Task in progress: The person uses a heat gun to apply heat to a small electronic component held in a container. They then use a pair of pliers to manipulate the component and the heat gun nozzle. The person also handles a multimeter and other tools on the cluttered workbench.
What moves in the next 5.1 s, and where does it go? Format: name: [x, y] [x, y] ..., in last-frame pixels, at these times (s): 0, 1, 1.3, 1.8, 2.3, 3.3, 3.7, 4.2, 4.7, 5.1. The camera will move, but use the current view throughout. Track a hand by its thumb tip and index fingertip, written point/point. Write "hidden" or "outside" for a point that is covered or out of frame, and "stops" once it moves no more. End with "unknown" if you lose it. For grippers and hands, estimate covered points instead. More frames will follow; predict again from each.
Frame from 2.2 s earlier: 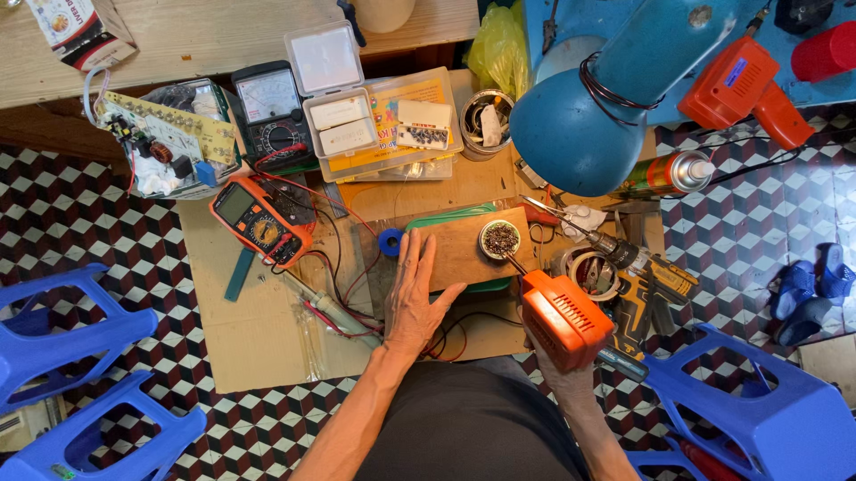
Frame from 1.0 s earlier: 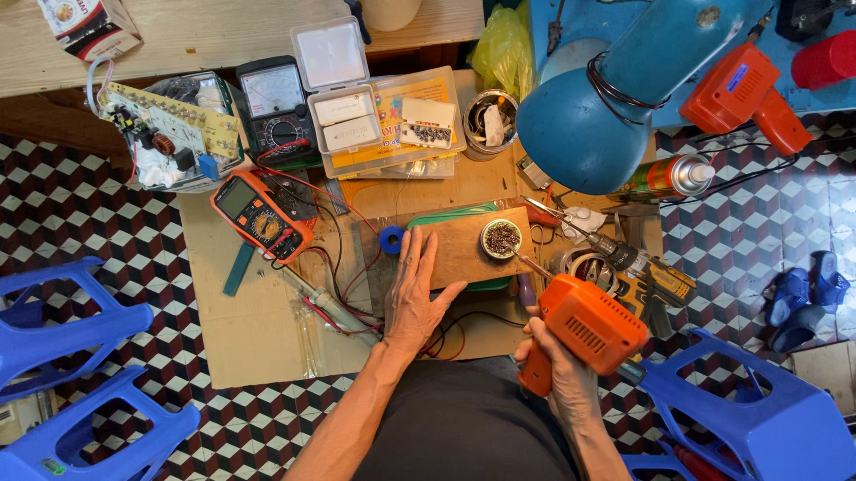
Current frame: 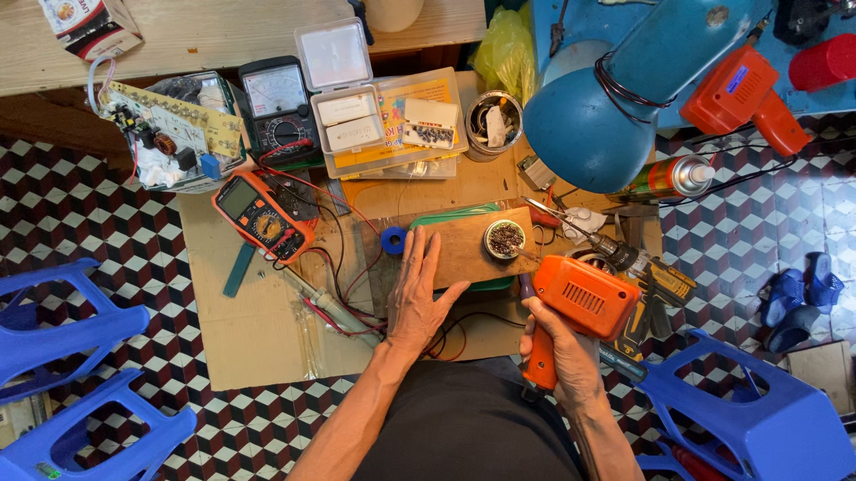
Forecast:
orange soldering gun: [583, 298] [583, 299] [583, 299] [579, 321] [572, 345] [558, 321] stops
right hand: [536, 307]/[528, 306] [536, 308]/[529, 309] [536, 309]/[529, 309] [521, 345]/[517, 323] [555, 363]/[558, 355] [537, 336]/[531, 316] [537, 334]/[532, 316] [529, 328]/[520, 308] stops

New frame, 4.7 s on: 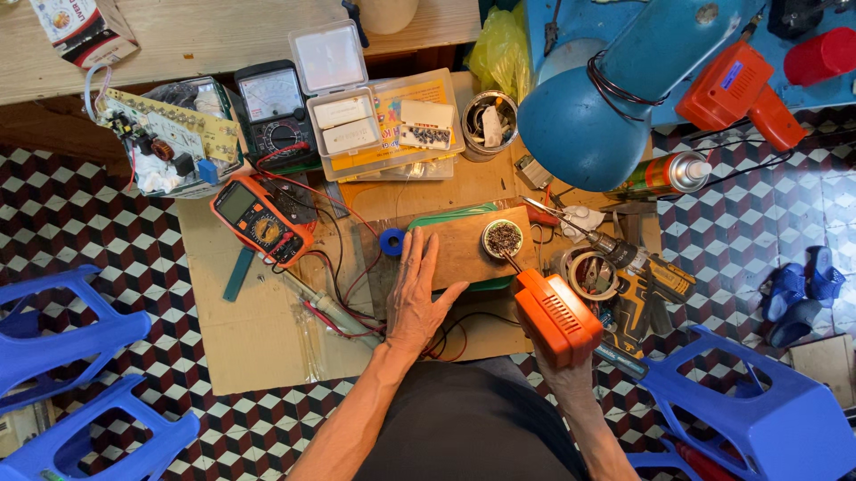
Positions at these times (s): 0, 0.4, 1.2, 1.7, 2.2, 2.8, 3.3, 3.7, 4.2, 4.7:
orange soldering gun: [558, 317] [557, 318] [574, 324] [572, 326] [569, 325] [580, 337] [594, 296] [602, 296] [660, 386] outside
left hand: [464, 287]/[432, 235] [464, 287]/[432, 236] [463, 285]/[431, 235] [463, 287]/[431, 235] [462, 287]/[431, 235] [462, 284]/[431, 232] [461, 274]/[431, 223] [464, 269]/[438, 217] [465, 283]/[440, 230] outside
right hand: [530, 328]/[523, 307] [526, 328]/[523, 307] [527, 326]/[546, 304] [526, 330]/[542, 306] [525, 328]/[539, 304] [534, 334]/[539, 321] [554, 306]/[541, 298] [582, 313]/[549, 302] [619, 398]/[602, 356] outside/[847, 472]

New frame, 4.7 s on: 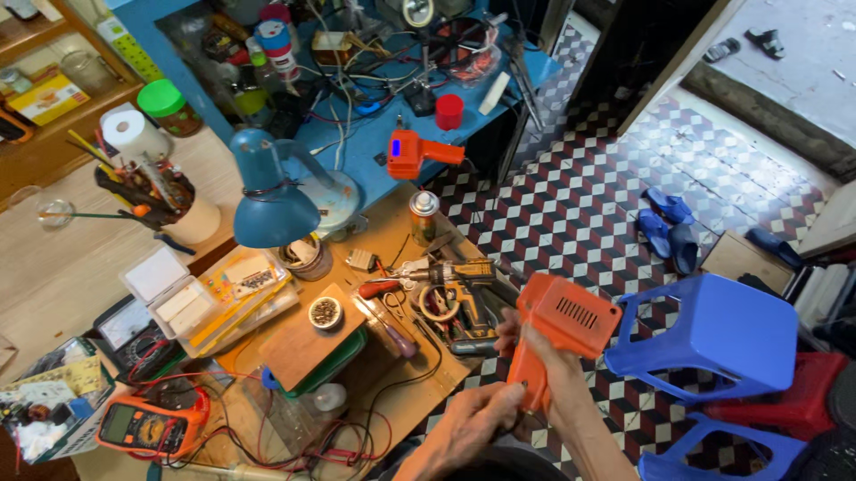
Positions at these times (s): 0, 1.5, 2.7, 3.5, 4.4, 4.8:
orange soldering gun: [564, 318] [607, 181] [557, 176] [512, 245] stops
red-orange soldering gun with blue label: [407, 154] [407, 154] [407, 154] [407, 154] [636, 184] [605, 306]
left hand: [522, 387]/[529, 411] [600, 296]/[587, 290] [598, 215]/[586, 215] [592, 247]/[577, 250] [491, 287]/[487, 280] [412, 295]/[416, 292]
right hand: [529, 332]/[515, 311] [668, 148]/[660, 150] [580, 131]/[579, 139] [558, 124]/[554, 113] [598, 183]/[613, 147] [534, 302]/[546, 290]

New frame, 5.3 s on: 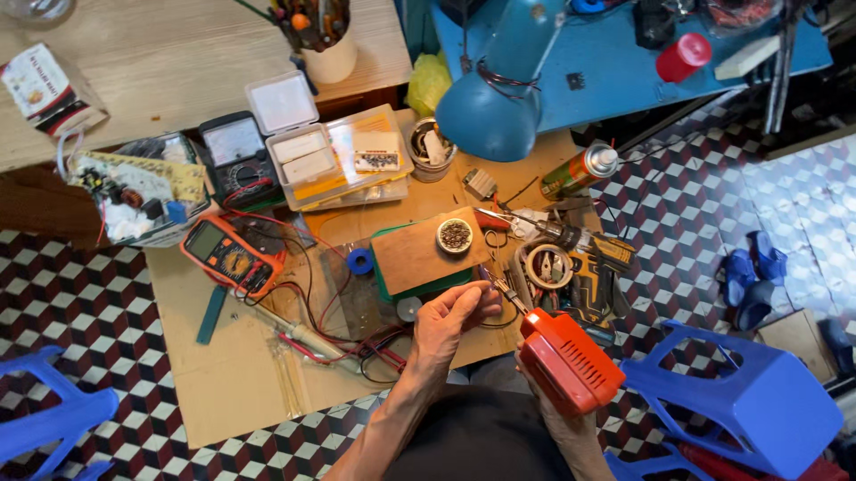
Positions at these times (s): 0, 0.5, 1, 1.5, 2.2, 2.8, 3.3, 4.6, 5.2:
red-orange soldering gun with blue label: [570, 361] [541, 331] [554, 266] [550, 269] [565, 323] [551, 313] [558, 324] stops
left hand: [472, 291]/[488, 285] [454, 258]/[470, 252] [446, 231]/[468, 236] [465, 239]/[472, 233] [481, 236]/[488, 226] [474, 240]/[478, 235] [470, 238]/[480, 235] [484, 240]/[494, 233] [481, 235]/[496, 241]
right hand: [535, 357]/[544, 327] [524, 332]/[513, 312] [539, 297]/[517, 299] [540, 290]/[516, 296] [529, 319]/[536, 289] [542, 295]/[525, 284] [537, 326]/[531, 299] [551, 312]/[537, 298] [547, 315]/[535, 300]

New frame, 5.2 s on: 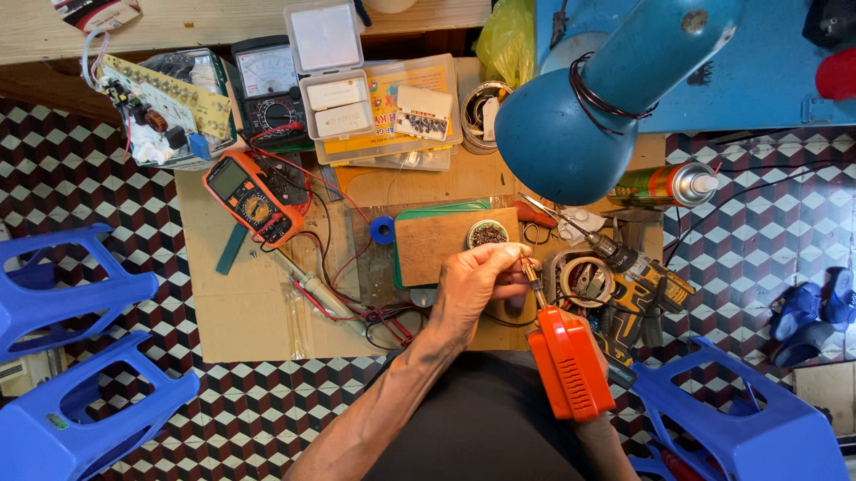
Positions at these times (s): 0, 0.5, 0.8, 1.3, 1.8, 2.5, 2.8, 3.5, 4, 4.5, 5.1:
red-orange soldering gun with blue label: [571, 362] [569, 363] [571, 363] [566, 360] [568, 360] [611, 313] [605, 319] [611, 311] [585, 311] [577, 311] [577, 313]
left hand: [513, 247]/[530, 254] [511, 247]/[524, 255] [514, 250]/[526, 254] [513, 254]/[521, 258] [512, 247]/[524, 259] [533, 238]/[540, 229] [536, 236]/[541, 230] [533, 314]/[533, 311] [481, 273]/[460, 208] [486, 256]/[471, 217] [486, 256]/[472, 216]
right hand: [564, 338]/[555, 315] [571, 331]/[555, 312] [554, 339]/[554, 315] [535, 344]/[549, 319] [548, 346]/[555, 317] [600, 323]/[568, 316] [597, 321]/[568, 311] [554, 329]/[550, 312] [535, 323]/[539, 313] [526, 320]/[531, 318] [526, 324]/[530, 321]

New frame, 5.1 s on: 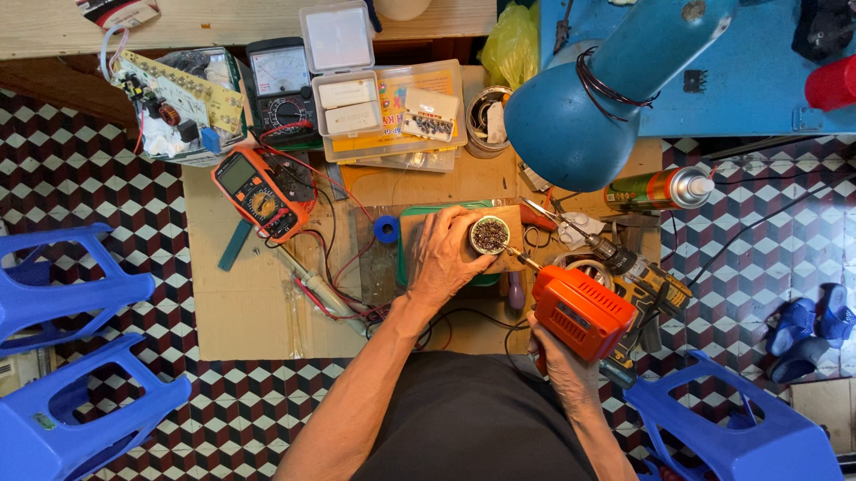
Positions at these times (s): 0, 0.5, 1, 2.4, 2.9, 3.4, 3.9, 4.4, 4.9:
right hand: [532, 322]/[536, 320] [532, 321]/[535, 321] [532, 320]/[535, 316] [529, 320]/[534, 314] [529, 327]/[533, 320] [531, 325]/[533, 320] [533, 329]/[555, 300] [534, 328]/[557, 299] [531, 323]/[547, 295]

